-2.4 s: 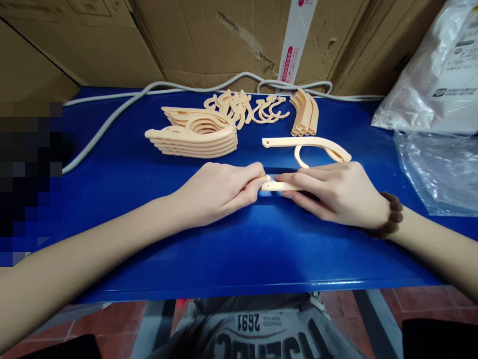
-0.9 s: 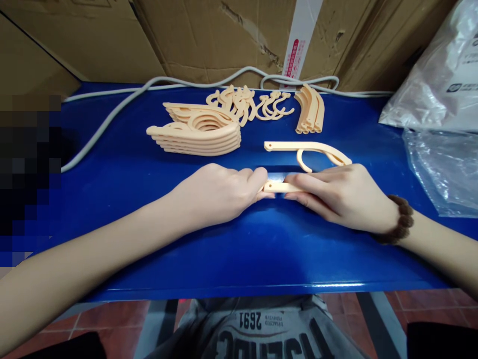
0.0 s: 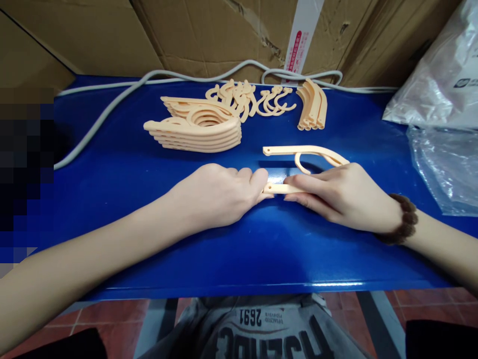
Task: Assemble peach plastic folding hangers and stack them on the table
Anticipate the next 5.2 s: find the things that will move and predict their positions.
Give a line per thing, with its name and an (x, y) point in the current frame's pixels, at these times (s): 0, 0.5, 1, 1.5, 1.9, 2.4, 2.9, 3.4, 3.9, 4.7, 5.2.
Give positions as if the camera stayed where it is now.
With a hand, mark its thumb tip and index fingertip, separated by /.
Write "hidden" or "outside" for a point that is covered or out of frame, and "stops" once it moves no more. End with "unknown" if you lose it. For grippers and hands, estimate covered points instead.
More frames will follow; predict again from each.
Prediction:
peach plastic folding hanger: (305, 167) (304, 168) (307, 165) (306, 166) (311, 161) (310, 161) (306, 163) (298, 159) (300, 173) (303, 172) (304, 168)
small curved peach plastic hanger clip: hidden hidden hidden hidden (261, 191) (259, 191) (257, 190) (253, 181) (254, 191) (266, 159) (281, 176)
left hand: (267, 190)/(247, 190) (271, 191)/(246, 192) (267, 190)/(246, 189) (266, 190)/(245, 192) (271, 189)/(249, 193) (268, 191)/(246, 198) (265, 190)/(253, 192) (259, 178)/(253, 176) (261, 188)/(255, 188) (258, 186)/(267, 198) (255, 178)/(263, 184)
right hand: (291, 197)/(288, 189) (293, 198)/(288, 193) (291, 195)/(291, 189) (289, 196)/(289, 189) (293, 192)/(292, 185) (291, 191)/(292, 185) (292, 193)/(289, 182) (307, 164)/(305, 160) (301, 166)/(295, 168) (311, 157)/(305, 153) (311, 158)/(306, 154)

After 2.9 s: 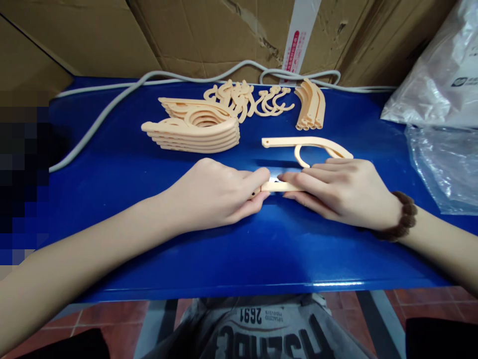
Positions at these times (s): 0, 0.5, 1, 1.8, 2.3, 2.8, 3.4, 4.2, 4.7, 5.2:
peach plastic folding hanger: (305, 163) (296, 158) (299, 173) (302, 171) (303, 168) (303, 165) (299, 168) (275, 193) (262, 186) (257, 183)
small curved peach plastic hanger clip: (256, 190) (252, 181) (253, 191) (265, 159) (280, 176) (285, 184) (276, 186) (276, 171) (272, 174) (269, 169)
left hand: (264, 190)/(252, 192) (258, 179)/(252, 176) (260, 188)/(254, 188) (257, 186)/(266, 198) (254, 178)/(262, 184) (269, 191)/(262, 186) (267, 185)/(270, 181) (270, 184)/(262, 175) (254, 170)/(262, 172) (256, 169)/(260, 168)
right hand: (291, 193)/(288, 182) (306, 164)/(304, 160) (300, 165)/(294, 167) (310, 157)/(304, 152) (310, 158)/(305, 154) (310, 158)/(305, 156) (304, 165)/(301, 160) (282, 208)/(295, 198) (290, 196)/(295, 179) (292, 194)/(297, 186)

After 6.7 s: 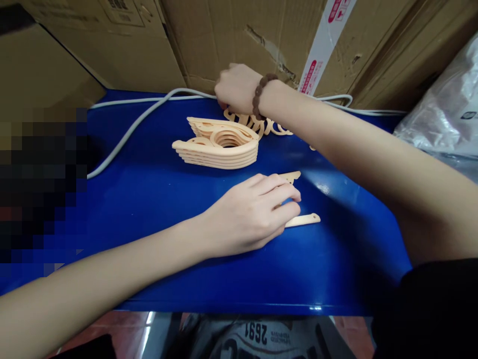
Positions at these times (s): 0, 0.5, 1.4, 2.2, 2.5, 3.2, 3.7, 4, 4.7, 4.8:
peach plastic folding hanger: (288, 199) (287, 200) (279, 205) (270, 200) (271, 199) (271, 194) (273, 191) stops
small curved peach plastic hanger clip: hidden hidden (334, 118) (336, 186) (340, 181) (326, 197) (322, 198) (321, 199) (326, 203) (326, 203)
left hand: (290, 214)/(291, 212) (289, 212)/(289, 211) (284, 203)/(289, 204) (276, 198)/(284, 191) (287, 205)/(288, 191) (290, 219)/(288, 216) (293, 212)/(289, 208) (294, 212)/(289, 208) stops
right hand: (223, 113)/(222, 101) (222, 111)/(212, 95) (345, 87)/(336, 84) (327, 192)/(322, 185) (336, 188)/(320, 181) (321, 204)/(303, 189) (326, 204)/(310, 200) (324, 205)/(311, 205) (316, 210)/(307, 206) (317, 211)/(308, 206)

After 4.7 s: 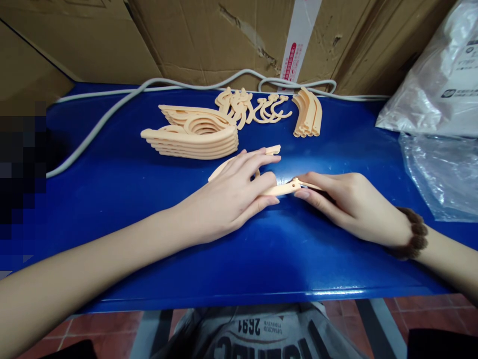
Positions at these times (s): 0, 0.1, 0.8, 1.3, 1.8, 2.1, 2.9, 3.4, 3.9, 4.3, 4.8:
peach plastic folding hanger: (254, 177) (254, 177) (255, 178) (254, 178) (254, 178) (254, 180) (257, 182) (259, 184) (260, 186) (261, 188) (266, 198)
small curved peach plastic hanger clip: (309, 185) (309, 186) (301, 186) (304, 186) (299, 188) (302, 190) (311, 198) (311, 201) (312, 205) (313, 208) (334, 234)
left hand: (275, 199)/(270, 196) (275, 199)/(270, 197) (275, 198)/(267, 200) (276, 198)/(268, 199) (276, 200)/(272, 199) (277, 203)/(275, 200) (277, 206)/(269, 205) (275, 207)/(271, 206) (274, 211)/(271, 209) (277, 213)/(269, 212) (273, 197)/(277, 193)
right hand: (297, 193)/(291, 192) (299, 193)/(293, 191) (298, 193)/(295, 178) (300, 195)/(291, 185) (300, 195)/(296, 182) (300, 195)/(301, 184) (295, 200)/(317, 200) (292, 205)/(319, 206) (292, 210)/(320, 211) (292, 211)/(323, 211) (303, 260)/(337, 231)

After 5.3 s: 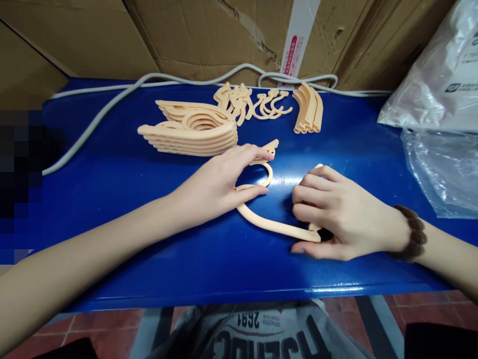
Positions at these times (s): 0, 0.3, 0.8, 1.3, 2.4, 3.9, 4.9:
peach plastic folding hanger: (263, 193) (263, 191) (263, 191) (263, 191) (265, 195) (262, 186) (283, 194)
small curved peach plastic hanger clip: (270, 153) (269, 152) (269, 151) hidden (264, 151) (274, 160) (263, 193)
small curved peach plastic hanger clip: (315, 214) (311, 184) (307, 183) (305, 184) (284, 213) (274, 200) (271, 176)
left hand: (268, 187)/(275, 163) (267, 189)/(274, 165) (267, 187)/(275, 163) (267, 186)/(275, 157) (267, 183)/(271, 166) (254, 175)/(276, 171) (273, 209)/(284, 170)
right hand: (291, 247)/(309, 226) (296, 229)/(309, 227) (296, 228)/(306, 226) (294, 237)/(305, 221) (293, 243)/(288, 223) (305, 191)/(294, 194) (295, 238)/(280, 184)

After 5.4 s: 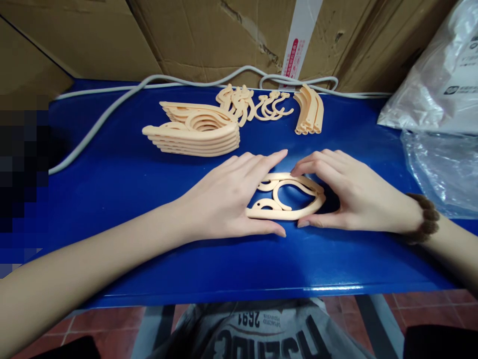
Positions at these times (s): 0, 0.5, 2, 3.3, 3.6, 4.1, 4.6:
peach plastic folding hanger: (285, 196) (287, 198) (279, 177) (197, 109) (197, 112) stops
small curved peach plastic hanger clip: (267, 204) (266, 205) (253, 186) hidden hidden hidden hidden
left hand: (286, 236)/(289, 154) (279, 218)/(295, 155) (271, 203)/(306, 145) (190, 132)/(189, 75) (190, 133)/(193, 74) (192, 131)/(197, 79) (193, 128)/(197, 81)
right hand: (298, 229)/(292, 180) (321, 229)/(308, 166) (311, 178)/(306, 157) (298, 203)/(282, 184) stops

